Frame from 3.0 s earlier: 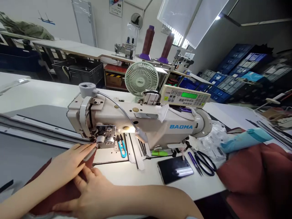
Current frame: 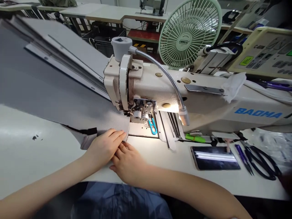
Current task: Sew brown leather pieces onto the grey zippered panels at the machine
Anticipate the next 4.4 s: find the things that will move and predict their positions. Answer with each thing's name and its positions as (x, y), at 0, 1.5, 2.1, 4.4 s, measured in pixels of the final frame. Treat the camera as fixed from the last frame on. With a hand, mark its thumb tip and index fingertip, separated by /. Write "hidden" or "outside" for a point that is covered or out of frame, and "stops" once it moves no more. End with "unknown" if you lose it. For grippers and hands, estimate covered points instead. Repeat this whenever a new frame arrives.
grey zippered panel: (59, 85) (81, 82) (80, 84) (73, 129)
left hand: (119, 144)/(125, 138) (122, 118)/(123, 122) (124, 111)/(126, 114) unknown
right hand: (108, 170)/(111, 155) (110, 141)/(115, 125) (113, 133)/(118, 119) (115, 140)/(116, 140)

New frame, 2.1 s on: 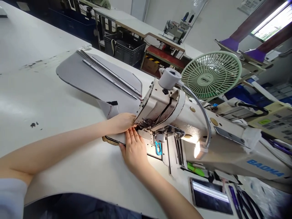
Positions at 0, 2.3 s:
grey zippered panel: (103, 85) (82, 129)
right hand: (119, 143)/(126, 129) (120, 152)/(119, 151)

